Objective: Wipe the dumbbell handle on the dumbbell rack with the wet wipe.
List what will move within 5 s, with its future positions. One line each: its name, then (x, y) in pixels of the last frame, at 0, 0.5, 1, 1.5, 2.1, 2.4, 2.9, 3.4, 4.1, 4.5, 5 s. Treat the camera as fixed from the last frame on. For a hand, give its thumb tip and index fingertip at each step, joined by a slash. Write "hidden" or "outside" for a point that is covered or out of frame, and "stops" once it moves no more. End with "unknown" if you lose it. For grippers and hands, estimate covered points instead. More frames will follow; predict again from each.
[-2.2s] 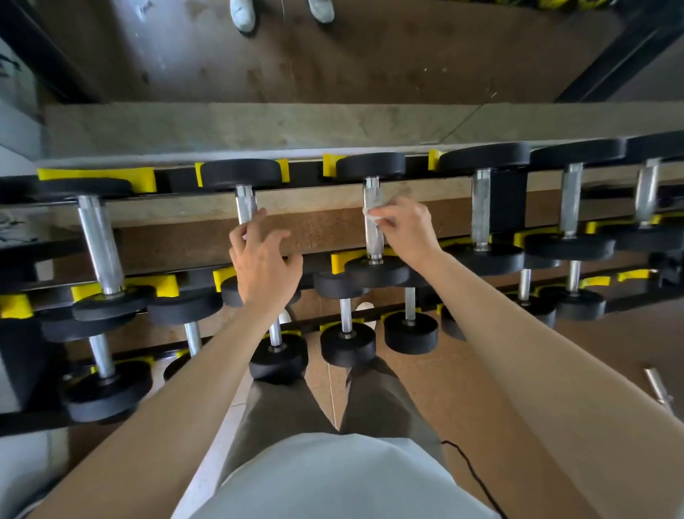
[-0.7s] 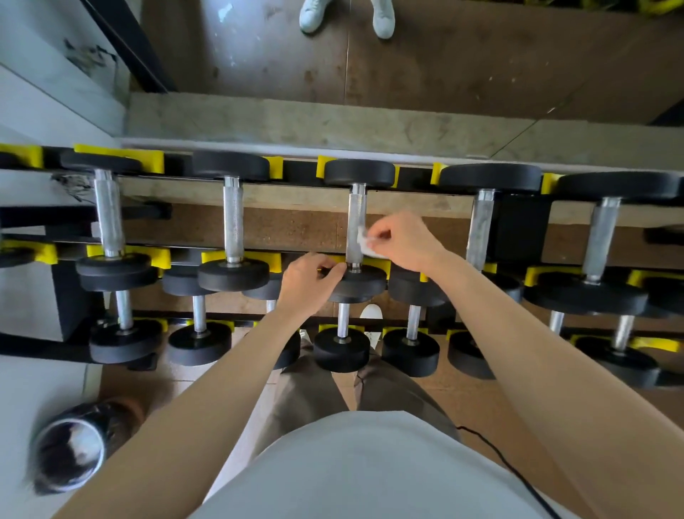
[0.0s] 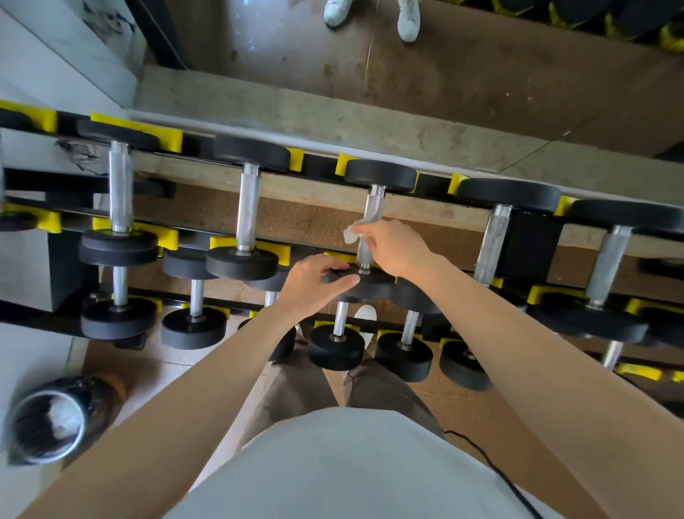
white wet wipe: (352, 232) (364, 252) (366, 261) (356, 262) (366, 260) (364, 243) (378, 217) (374, 201) (403, 216) (390, 196) (397, 203)
left hand: (354, 275)/(349, 265) (355, 259)/(367, 240) (339, 251)/(344, 242) (333, 255)/(334, 250) (347, 257)/(343, 251) (339, 230)/(335, 227) (352, 205)/(350, 204) (351, 186)/(344, 189) (355, 208)/(359, 206) (358, 192)/(355, 195) (367, 196)/(367, 194)
right hand: (370, 238)/(352, 226) (376, 273)/(355, 269) (380, 263)/(381, 259) (379, 266)/(378, 259) (390, 258)/(391, 259) (388, 243)/(387, 248) (406, 216)/(405, 216) (397, 203)/(395, 202) (419, 209)/(418, 203) (385, 196)/(384, 193) (407, 204)/(412, 198)

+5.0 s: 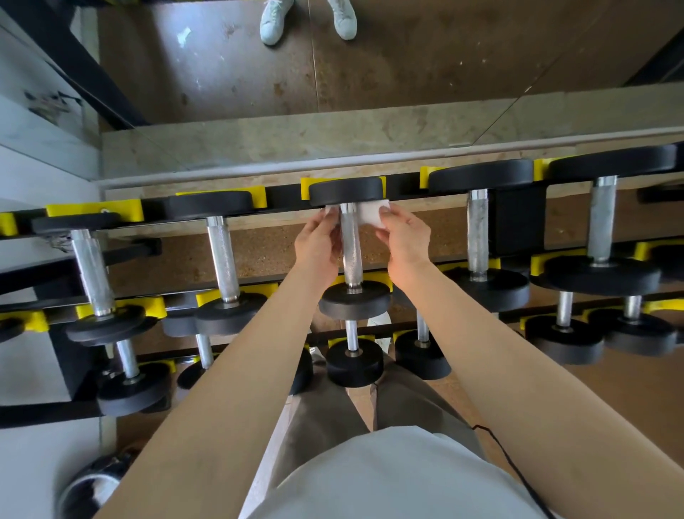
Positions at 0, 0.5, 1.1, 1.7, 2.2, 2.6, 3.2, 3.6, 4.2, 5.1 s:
white wet wipe: (370, 214) (369, 225) (333, 248) (347, 279) (353, 289) (422, 267) (484, 240) (495, 214) (485, 201) (491, 220)
left hand: (338, 215)/(338, 212) (339, 233)/(339, 231) (317, 254)/(317, 247) (327, 282)/(329, 278) (342, 292)/(344, 298) (399, 267)/(409, 260) (470, 241)/(465, 228) (490, 220)/(483, 212) (481, 233)/(467, 227) (472, 250)/(471, 231)
right hand: (381, 213)/(383, 205) (384, 227)/(385, 217) (368, 253)/(361, 251) (378, 275)/(377, 276) (368, 280)/(362, 279) (446, 278)/(440, 261) (515, 233)/(513, 229) (503, 219)/(503, 208) (484, 195)/(489, 198) (491, 220)/(487, 220)

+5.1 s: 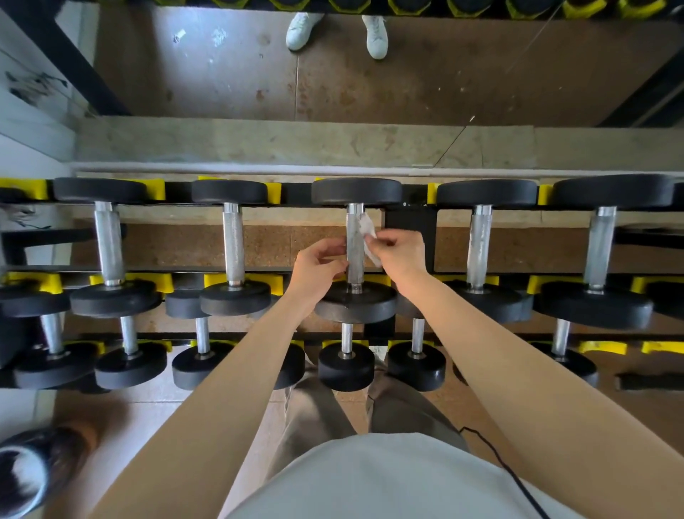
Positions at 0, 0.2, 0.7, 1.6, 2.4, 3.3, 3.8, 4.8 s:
white wet wipe: (369, 235) (365, 271) (328, 284) (337, 256) (349, 281) (357, 218) (363, 220) (344, 271)
left hand: (345, 261)/(348, 243) (345, 261)/(350, 243) (322, 244)/(341, 248) (329, 279)/(335, 274) (320, 262)/(333, 258) (337, 218)/(339, 214) (341, 218)/(343, 215) (322, 263)/(319, 262)
right hand: (367, 235)/(367, 235) (368, 285)/(370, 282) (338, 273)/(342, 277) (351, 257)/(338, 246) (345, 272)/(340, 260) (380, 209)/(380, 210) (387, 215)/(388, 214) (364, 278)/(366, 276)

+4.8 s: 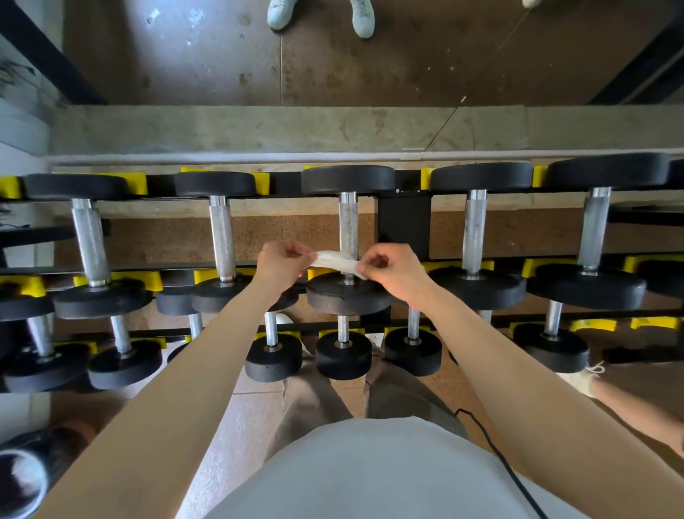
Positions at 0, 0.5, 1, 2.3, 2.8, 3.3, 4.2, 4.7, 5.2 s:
white wet wipe: (338, 262) (351, 271) (360, 204) (337, 252) (357, 270) (377, 252) (364, 255) (370, 235) (380, 231)
left hand: (315, 255)/(312, 254) (328, 269)/(328, 266) (329, 215)/(334, 215) (319, 253)/(322, 255) (333, 272)/(331, 276) (341, 237)/(330, 235) (299, 231)/(305, 236) (344, 255)/(339, 262) (347, 262)/(337, 252)
right hand: (359, 269)/(361, 267) (373, 264)/(374, 262) (371, 204)/(371, 198) (375, 252)/(370, 249) (388, 270)/(378, 268) (392, 248)/(385, 247) (364, 262)/(361, 247) (372, 241)/(374, 232) (383, 231)/(385, 223)

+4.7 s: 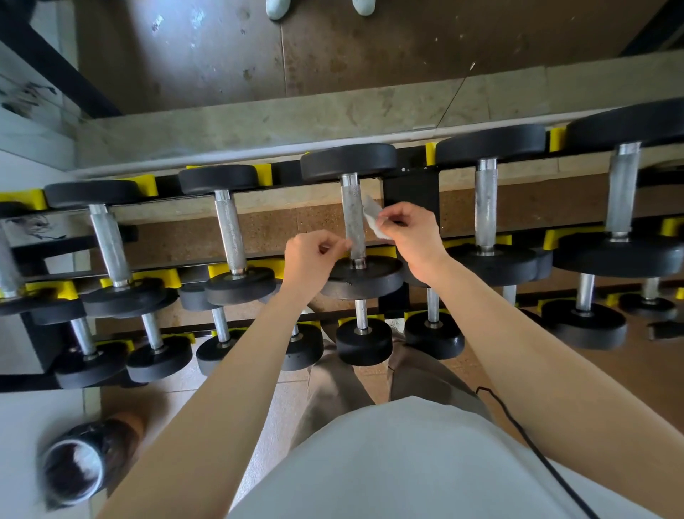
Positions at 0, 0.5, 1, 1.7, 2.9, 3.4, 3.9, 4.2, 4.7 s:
white wet wipe: (375, 217) (385, 212) (369, 236) (365, 213) (353, 198) (357, 231) (352, 247) (377, 248) (489, 187)
left hand: (349, 239)/(345, 247) (354, 246)/(343, 237) (349, 236)/(344, 234) (337, 232)/(337, 233) (312, 221)/(313, 217) (314, 233)/(306, 217) (305, 231)/(314, 216) (332, 238)/(341, 234) (423, 226)/(426, 205)
right hand: (378, 223)/(379, 214) (388, 212)/(390, 203) (380, 236)/(383, 231) (359, 221)/(362, 210) (355, 201)/(356, 193) (360, 234)/(360, 225) (354, 253)/(356, 242) (378, 250)/(380, 242) (489, 191)/(499, 181)

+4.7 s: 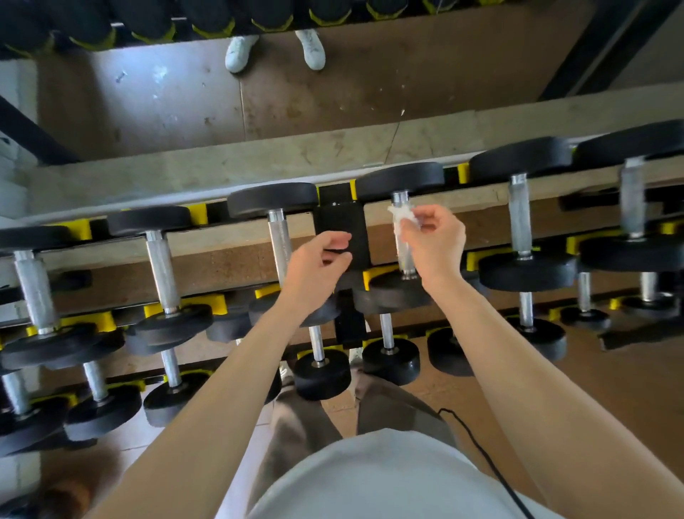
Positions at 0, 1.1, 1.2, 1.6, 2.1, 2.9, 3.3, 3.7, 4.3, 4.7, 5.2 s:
white wet wipe: (403, 216) (424, 224) (424, 255) (425, 240) (390, 201) (410, 233) (408, 208) (403, 202) (392, 207) (400, 223) (418, 263)
left hand: (345, 254)/(348, 235) (410, 292)/(404, 278) (410, 292)/(406, 278) (432, 258)/(425, 234) (395, 201)/(405, 211) (407, 237)/(409, 235) (398, 216)/(400, 211) (391, 202)/(390, 201) (372, 208)/(371, 210) (380, 231)/(378, 231) (398, 268)/(397, 269)
right hand: (403, 220)/(410, 211) (424, 228)/(423, 219) (426, 253)/(421, 248) (431, 242)/(427, 229) (417, 248)/(413, 239) (421, 252)/(416, 228) (420, 206)/(425, 206) (421, 205)/(420, 198) (414, 202)/(418, 202) (426, 219)/(429, 216) (444, 260)/(446, 256)

